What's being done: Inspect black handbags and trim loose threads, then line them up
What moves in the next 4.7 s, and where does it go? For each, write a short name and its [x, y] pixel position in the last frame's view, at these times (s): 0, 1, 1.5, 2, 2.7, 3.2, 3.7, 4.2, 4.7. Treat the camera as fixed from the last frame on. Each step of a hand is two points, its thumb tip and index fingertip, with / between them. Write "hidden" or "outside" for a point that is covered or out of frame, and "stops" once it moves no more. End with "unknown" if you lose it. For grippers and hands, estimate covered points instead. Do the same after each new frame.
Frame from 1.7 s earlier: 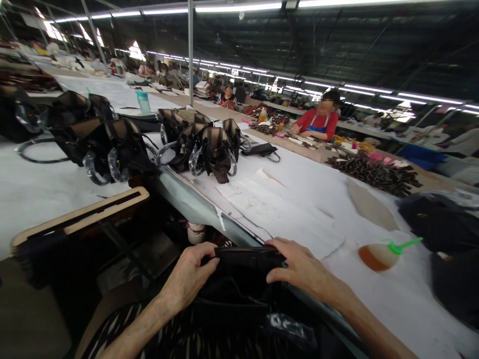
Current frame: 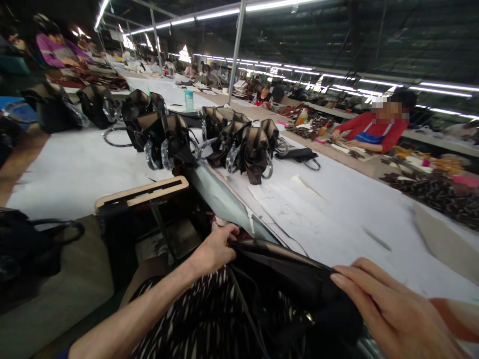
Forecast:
black handbag with gold hardware: [288, 299] [295, 286] [288, 302] [285, 299] [286, 299] [286, 300] [285, 299] [285, 293] [285, 288]
left hand: [235, 256]/[244, 236] [244, 236]/[255, 233] [248, 248]/[258, 238] [252, 246]/[252, 247] [248, 245]/[247, 247] [247, 240]/[246, 243] [247, 240]/[246, 243] [252, 237]/[262, 242] [256, 237]/[269, 243]

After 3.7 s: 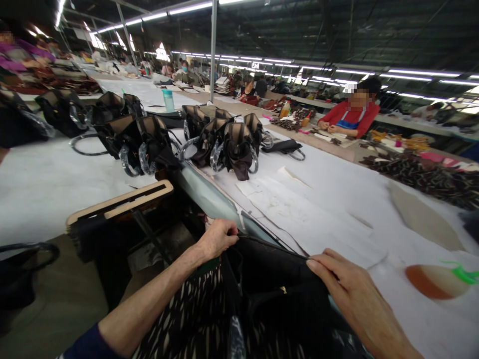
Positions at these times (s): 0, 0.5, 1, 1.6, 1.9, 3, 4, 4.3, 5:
black handbag with gold hardware: [275, 292] [275, 287] [272, 282] [272, 297] [272, 307] [261, 316] [246, 323] [241, 320] [241, 283]
left hand: [236, 238]/[236, 241] [239, 235]/[251, 238] [241, 235]/[255, 239] [241, 251]/[251, 252] [242, 253]/[254, 256] [236, 262]/[253, 269] [232, 264]/[243, 248] [228, 248]/[238, 250] [212, 276]/[213, 241]
right hand: [313, 259]/[316, 282] [316, 257]/[314, 274] [323, 252]/[314, 253] [321, 258]/[313, 270] [315, 269]/[318, 286] [263, 263]/[275, 281] [243, 267]/[241, 272] [242, 260]/[242, 272] [249, 228]/[253, 235]

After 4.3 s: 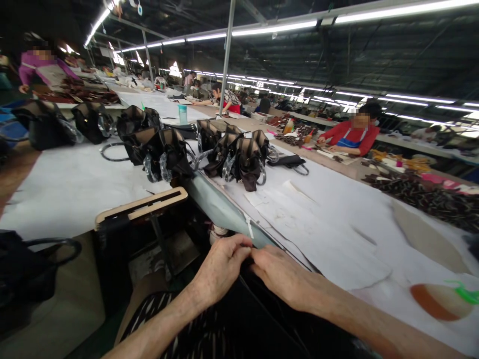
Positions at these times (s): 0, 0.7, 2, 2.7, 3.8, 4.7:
black handbag with gold hardware: [258, 314] [254, 286] [272, 304] [274, 302] [277, 301] [273, 298]
left hand: [246, 249]/[255, 252] [228, 277]/[228, 245] [232, 261]/[236, 260] [232, 253]/[243, 258] [256, 247]/[258, 255] [249, 246]/[252, 255]
right hand: [257, 263]/[256, 274] [261, 235]/[264, 242] [301, 273]/[315, 280] [300, 271]/[314, 275] [299, 268]/[313, 271] [292, 265]/[305, 263]

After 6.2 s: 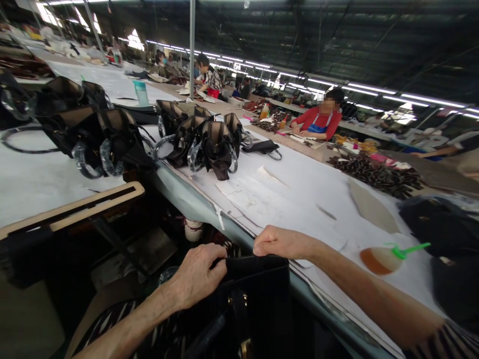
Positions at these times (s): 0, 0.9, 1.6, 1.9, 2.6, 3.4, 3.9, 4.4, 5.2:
black handbag with gold hardware: [251, 307] [249, 316] [250, 321] [253, 324] [253, 320] [256, 323] stops
left hand: [222, 261]/[225, 269] [249, 267]/[238, 281] [248, 273]/[243, 285] [249, 278]/[246, 291] [253, 274]/[248, 288] [252, 276]/[240, 285] [255, 272]/[244, 282] [254, 270]/[244, 284] [256, 276]/[252, 293]
right hand: [256, 254]/[271, 259] [253, 263]/[268, 266] [258, 267]/[271, 276] [264, 272]/[274, 278] [270, 265]/[279, 273] [270, 274]/[273, 283] [269, 273]/[272, 282] [271, 269]/[277, 280] [277, 282]/[275, 284]

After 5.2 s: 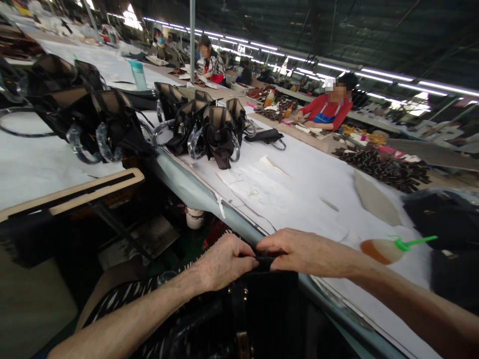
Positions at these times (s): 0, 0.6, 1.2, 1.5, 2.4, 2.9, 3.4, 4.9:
black handbag with gold hardware: [254, 309] [243, 303] [239, 284] [239, 286] [240, 289] [248, 282] [249, 282] [239, 277]
left hand: [256, 263]/[252, 280] [250, 250]/[249, 267] [230, 248]/[237, 244] [244, 256]/[237, 257] [241, 245]/[245, 248] [242, 238]/[254, 237] [242, 239]/[251, 245] [225, 237]/[233, 232]
right hand: [278, 271]/[275, 272] [258, 255]/[274, 261] [255, 239]/[273, 249] [253, 238]/[266, 250] [256, 247]/[257, 251] [256, 241]/[262, 245] [256, 238]/[261, 244] [251, 237]/[260, 243]

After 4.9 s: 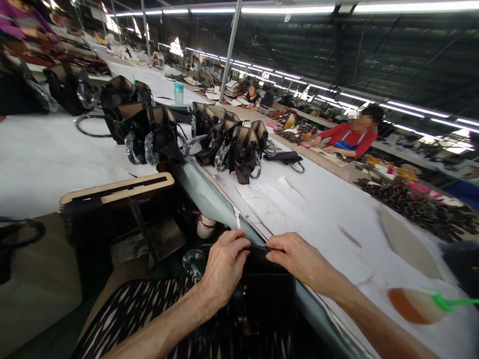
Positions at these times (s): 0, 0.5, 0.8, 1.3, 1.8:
black handbag with gold hardware: [258, 294] [263, 303] [262, 304] [260, 304] [258, 292]
left hand: [245, 251]/[253, 248] [242, 266]/[250, 262] [240, 265]/[247, 254] [258, 266]/[260, 270] [266, 266]/[279, 270]
right hand: [272, 256]/[282, 263] [275, 257]/[280, 269] [275, 259]/[281, 272] [280, 264]/[277, 269] [285, 255]/[276, 244]

